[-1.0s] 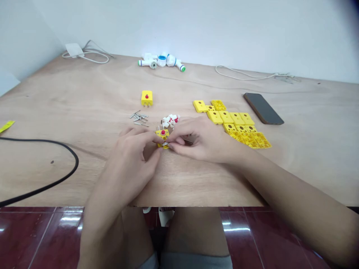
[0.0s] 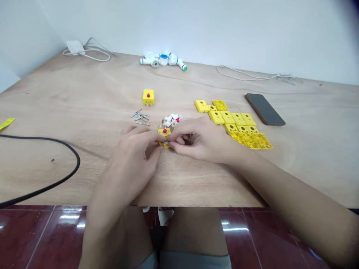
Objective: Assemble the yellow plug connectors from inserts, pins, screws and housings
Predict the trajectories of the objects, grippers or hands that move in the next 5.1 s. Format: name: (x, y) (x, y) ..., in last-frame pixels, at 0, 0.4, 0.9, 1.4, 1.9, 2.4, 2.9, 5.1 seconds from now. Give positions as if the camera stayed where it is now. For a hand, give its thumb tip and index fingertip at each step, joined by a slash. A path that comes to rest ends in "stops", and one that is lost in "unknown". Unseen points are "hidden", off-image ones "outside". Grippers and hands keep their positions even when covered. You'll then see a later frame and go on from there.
screwdriver with red and purple handle: hidden hidden hidden (211, 149) (208, 148) (230, 89) (193, 107) hidden
left hand: (157, 144)/(170, 142) (160, 141)/(169, 145) (159, 143)/(166, 147) (160, 142)/(165, 150) (158, 143)/(161, 157) (160, 143)/(164, 154) (162, 144)/(161, 158) (157, 144)/(159, 160)
right hand: (173, 145)/(178, 150) (175, 143)/(171, 149) (175, 144)/(175, 147) (178, 131)/(181, 136) (216, 154)/(211, 150) (253, 43)/(243, 73) (209, 41)/(194, 104) unknown

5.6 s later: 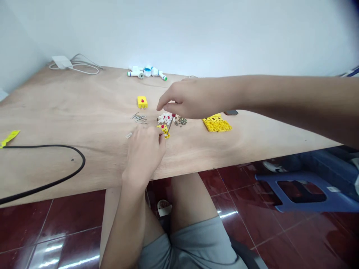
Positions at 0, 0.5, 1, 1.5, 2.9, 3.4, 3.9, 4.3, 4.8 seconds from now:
open yellow plug base with red button: (164, 130) (164, 131) (164, 130) (164, 130) (169, 134) stops
screwdriver with red and purple handle: hidden (173, 115) (174, 115) (173, 116) (183, 114) (186, 109) (191, 110) (190, 112) (188, 112)
left hand: (159, 136)/(162, 146) (159, 136)/(162, 147) (158, 136)/(161, 147) (159, 136)/(161, 147) (165, 136)/(170, 145) (163, 137)/(170, 137) (164, 137)/(170, 138) (162, 138)/(171, 135) (167, 136)/(174, 140)

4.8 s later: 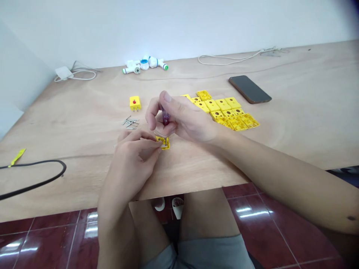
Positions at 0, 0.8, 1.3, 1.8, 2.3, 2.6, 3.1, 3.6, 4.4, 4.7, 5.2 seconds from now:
screwdriver with red and purple handle: (165, 121) (167, 124) (168, 124) (169, 123) (168, 130) (167, 129) (158, 133) (160, 130) (174, 143) (168, 133) (171, 131)
left hand: (158, 145)/(167, 150) (157, 145)/(166, 147) (157, 146)/(166, 148) (157, 149)/(165, 141) (156, 147)/(163, 139) (160, 152)/(166, 141) (164, 151)/(169, 143) (167, 150)/(169, 144) (166, 152)/(165, 151) stops
right hand: (160, 84)/(154, 132) (166, 92)/(170, 134) (166, 94)/(170, 135) (162, 99)/(173, 135) (164, 108)/(161, 145) (173, 101)/(176, 129) (152, 117)/(146, 132) (153, 101)/(150, 122) (190, 100)/(183, 125) (159, 100)/(148, 119) (177, 75)/(174, 106)

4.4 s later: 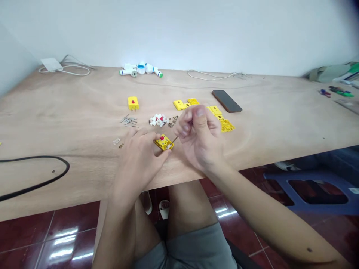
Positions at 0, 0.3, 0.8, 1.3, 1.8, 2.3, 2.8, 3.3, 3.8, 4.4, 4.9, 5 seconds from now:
screwdriver with red and purple handle: (179, 134) (176, 125) (179, 123) (175, 124) (175, 125) (180, 123) (180, 123) (179, 126) (176, 133) (181, 130) stops
right hand: (197, 99)/(186, 120) (174, 98)/(157, 114) (190, 80)/(182, 104) (180, 90)/(171, 110) (178, 92)/(170, 110) (191, 88)/(170, 121) (188, 97)/(165, 118) (167, 110)/(157, 110) (166, 132)/(165, 133) (171, 128)/(164, 131) (174, 132)/(170, 134) (173, 132)/(168, 136)

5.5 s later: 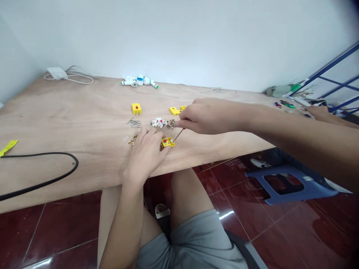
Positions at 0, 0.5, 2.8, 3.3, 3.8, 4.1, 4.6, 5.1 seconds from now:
left hand: (168, 144)/(164, 147) (169, 144)/(164, 146) (167, 146)/(166, 145) (169, 146)/(164, 150) (168, 146)/(169, 144) (160, 145)/(170, 142) (164, 146)/(170, 145) (169, 147)/(169, 147)

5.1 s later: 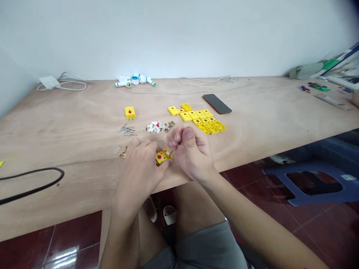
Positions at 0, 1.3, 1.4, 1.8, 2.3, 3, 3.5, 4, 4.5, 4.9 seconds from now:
left hand: (166, 157)/(167, 156) (127, 148)/(119, 163) (131, 149)/(120, 167) (121, 139)/(104, 161) (101, 89)/(103, 94) (112, 101)/(95, 111) (115, 103)/(97, 111) (116, 103)/(99, 111) (118, 105)/(99, 111) (120, 104)/(100, 110)
right hand: (186, 127)/(174, 144) (185, 149)/(181, 148) (186, 148)/(182, 149) (185, 146)/(181, 148) (190, 127)/(186, 120) (187, 85)/(204, 101) (188, 87)/(187, 100) (174, 112)/(171, 112) (169, 116)/(169, 115) (175, 109)/(170, 101)

